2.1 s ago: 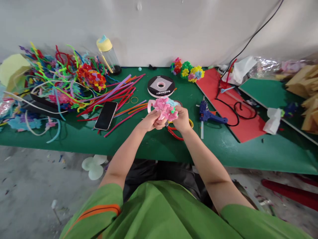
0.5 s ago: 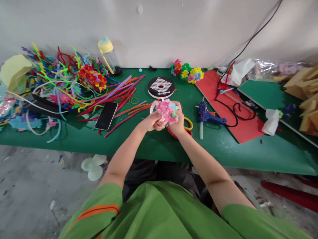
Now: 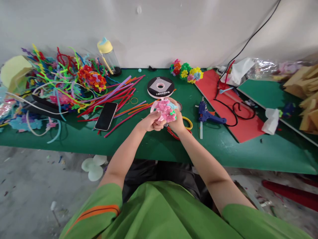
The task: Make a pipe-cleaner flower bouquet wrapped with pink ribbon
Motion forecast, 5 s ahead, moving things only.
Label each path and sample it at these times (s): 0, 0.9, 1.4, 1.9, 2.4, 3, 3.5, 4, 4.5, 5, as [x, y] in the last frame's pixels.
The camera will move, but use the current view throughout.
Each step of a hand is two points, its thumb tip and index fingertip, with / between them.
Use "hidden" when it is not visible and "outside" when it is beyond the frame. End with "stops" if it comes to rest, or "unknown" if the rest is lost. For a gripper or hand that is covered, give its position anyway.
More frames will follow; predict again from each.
pink, blue and green pipe-cleaner flower bouquet: [166, 110] [165, 107] [164, 106] [164, 106] [162, 104] [163, 105] stops
left hand: [164, 111]/[157, 122] [163, 108]/[160, 117] [162, 105]/[160, 115] [162, 104]/[162, 112] [160, 102]/[160, 112] [161, 105]/[161, 113] [159, 103]/[159, 111] [159, 102]/[160, 112] [163, 109]/[164, 110] [164, 111]/[164, 109]
right hand: [161, 113]/[162, 110] [163, 112]/[164, 113] [165, 112]/[166, 115] [163, 113]/[165, 114] [161, 112]/[163, 112] [160, 113]/[163, 113] [162, 111]/[167, 116] stops

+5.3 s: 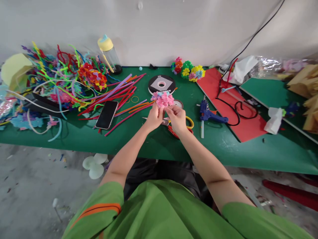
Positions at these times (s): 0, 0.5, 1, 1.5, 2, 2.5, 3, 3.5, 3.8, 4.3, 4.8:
pink, blue and green pipe-cleaner flower bouquet: [163, 101] [161, 101] [162, 100] [164, 100] [165, 102] [167, 102] [169, 100] [167, 102] [168, 107] [162, 105] [160, 105]
pink ribbon strand: hidden [174, 107] [176, 103] [176, 103] hidden hidden hidden hidden hidden hidden [168, 107]
left hand: [165, 108]/[163, 107] [164, 105]/[162, 105] [164, 106]/[163, 106] [163, 108]/[163, 106] [163, 109]/[165, 107] [165, 111]/[168, 106] [167, 114]/[170, 105] [167, 107]/[168, 111] [169, 110]/[174, 106] [165, 108]/[165, 109] [164, 107]/[163, 107]
right hand: [165, 108]/[164, 110] [170, 104]/[169, 110] [165, 107]/[166, 110] [164, 110]/[164, 115] [164, 110]/[165, 116] [165, 110]/[165, 117] [167, 108]/[168, 115] [167, 109]/[169, 113] [169, 116]/[170, 118] [165, 110]/[164, 113] [165, 108]/[164, 112]

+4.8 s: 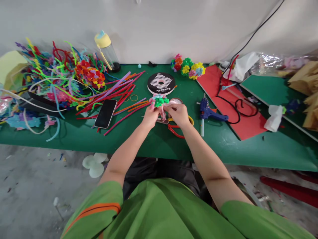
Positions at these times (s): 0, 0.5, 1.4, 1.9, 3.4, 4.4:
right hand: [164, 106]/[163, 110] [161, 110]/[166, 117] [163, 111]/[162, 114] [166, 107]/[165, 110] [162, 111]/[161, 113] [162, 108]/[165, 112]

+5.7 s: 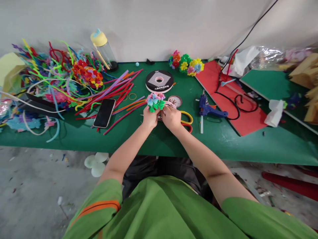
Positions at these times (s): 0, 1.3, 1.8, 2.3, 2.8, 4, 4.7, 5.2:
pink, blue and green pipe-cleaner flower bouquet: [156, 102] [155, 101] [156, 102] [160, 98] [158, 101] [153, 100] [157, 97] [157, 99]
right hand: [163, 110]/[161, 108] [161, 105]/[163, 111] [161, 109]/[160, 110] [163, 106]/[163, 110] [161, 110]/[164, 113] [159, 109]/[159, 113] [160, 107]/[163, 111] [160, 109]/[162, 111]

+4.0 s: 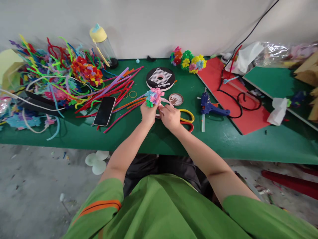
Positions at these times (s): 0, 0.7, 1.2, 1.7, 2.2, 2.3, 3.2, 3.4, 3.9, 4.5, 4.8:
pink, blue and green pipe-cleaner flower bouquet: [154, 98] [159, 94] [158, 96] [153, 95] [153, 97] [154, 98] [158, 96] [154, 97] [152, 98] [151, 97] [158, 93]
left hand: [162, 99]/[157, 103] [164, 100]/[160, 100] [164, 101]/[160, 101] [160, 98]/[157, 97] [160, 100]/[156, 100] [161, 100]/[157, 101] [166, 100]/[162, 97] [163, 98]/[158, 95] [161, 98]/[155, 96] [162, 97]/[156, 98] [165, 100]/[162, 98]
right hand: [160, 107]/[160, 111] [161, 105]/[164, 109] [161, 107]/[163, 109] [163, 104]/[161, 108] [160, 106]/[159, 108] [160, 107]/[159, 108] [162, 104]/[162, 107] [162, 104]/[161, 108] [160, 106]/[159, 108] [161, 105]/[160, 106] [163, 104]/[164, 104]

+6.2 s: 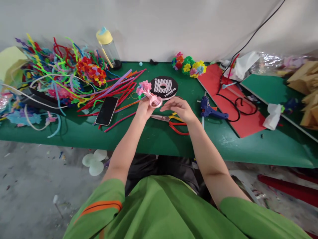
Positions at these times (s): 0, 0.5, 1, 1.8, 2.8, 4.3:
pink, blue and green pipe-cleaner flower bouquet: [146, 90] [149, 90] [155, 98] [140, 91] [142, 95] [150, 97]
black-and-white ribbon spool: [163, 86] [165, 85] [165, 82] [165, 76] stops
pink ribbon strand: [158, 102] [158, 107] [161, 113] [158, 92] [161, 90] [160, 90]
left hand: [154, 95]/[152, 95] [157, 96]/[155, 97] [156, 109]/[157, 110] [151, 93]/[149, 94] [153, 97]/[151, 96] [160, 98]/[158, 96]
right hand: [169, 107]/[166, 105] [157, 98]/[155, 88] unknown

